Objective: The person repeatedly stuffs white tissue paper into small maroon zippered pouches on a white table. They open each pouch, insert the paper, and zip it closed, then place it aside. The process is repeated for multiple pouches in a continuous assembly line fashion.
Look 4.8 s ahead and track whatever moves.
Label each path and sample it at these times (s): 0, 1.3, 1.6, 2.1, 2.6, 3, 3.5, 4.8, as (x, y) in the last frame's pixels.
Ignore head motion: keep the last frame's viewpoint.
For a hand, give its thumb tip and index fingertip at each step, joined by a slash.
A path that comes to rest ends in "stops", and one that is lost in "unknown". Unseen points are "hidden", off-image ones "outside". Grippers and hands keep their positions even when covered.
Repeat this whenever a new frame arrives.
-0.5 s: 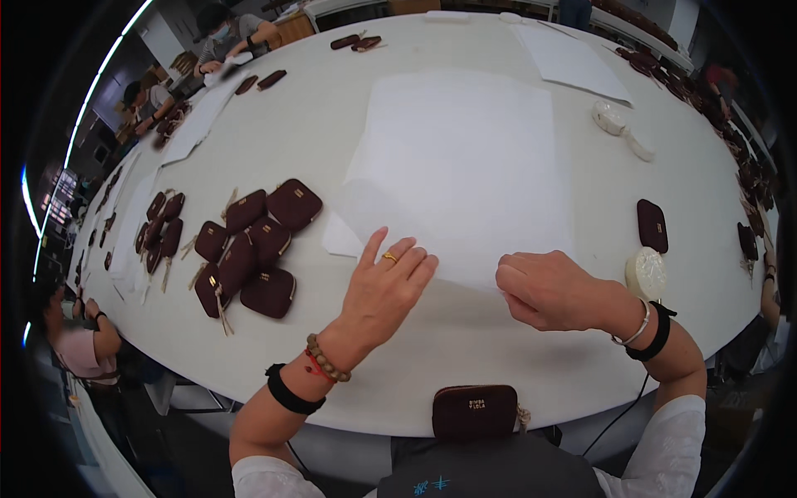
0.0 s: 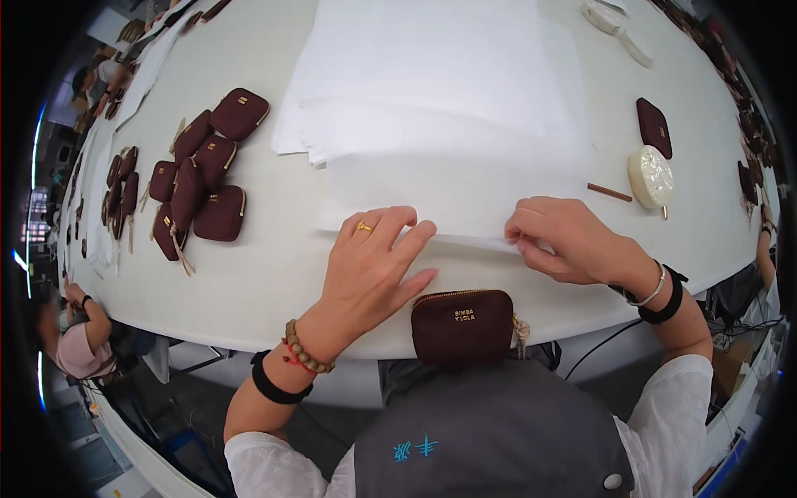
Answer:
maroon zippered pouch: (462, 326) (450, 346) (453, 348) (476, 340) (483, 352) (436, 347) (435, 350) (469, 361)
white tissue paper sheet: (448, 143) (454, 164) (442, 170) (479, 173) (469, 178) (462, 179) (431, 200) (410, 237)
left hand: (416, 254)/(423, 234) (428, 330)/(432, 337) (433, 327)/(431, 338) (412, 331)/(428, 313) (437, 355)/(449, 339) (395, 319)/(405, 330) (377, 310)/(391, 293) (433, 380)/(440, 348)
right hand: (533, 247)/(526, 243) (530, 322)/(514, 311) (493, 322)/(492, 323) (496, 314)/(505, 327) (492, 318)/(512, 327) (498, 311)/(485, 298) (511, 299)/(511, 292) (484, 307)/(504, 333)

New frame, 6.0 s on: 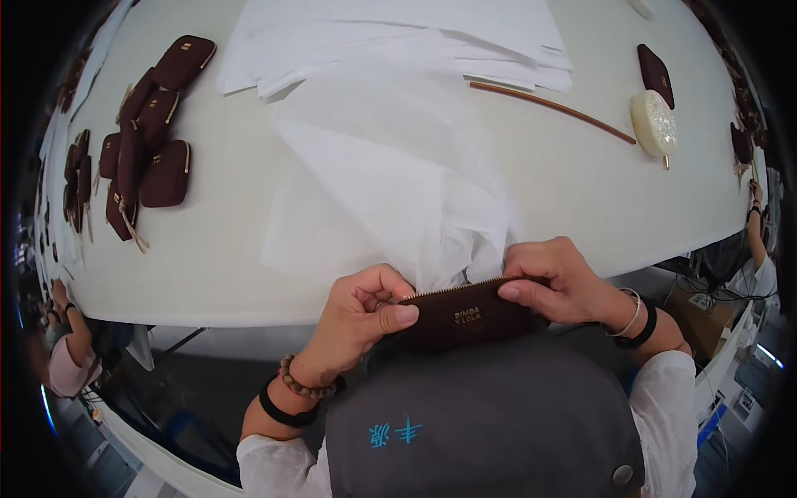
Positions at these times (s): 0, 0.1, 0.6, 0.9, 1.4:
maroon zippered pouch: (466, 319) (457, 301) (461, 323) (466, 307) (456, 299)
white tissue paper sheet: (392, 187) (393, 175) (395, 194) (416, 178) (387, 182)
left hand: (417, 311)/(412, 302) (404, 302)/(394, 265) (452, 322)/(452, 294) (434, 287)/(432, 261) (356, 300)/(369, 262)
right hand: (502, 306)/(512, 297) (489, 292)/(499, 273) (493, 317)/(483, 294) (494, 304)/(500, 290) (537, 257)/(518, 242)

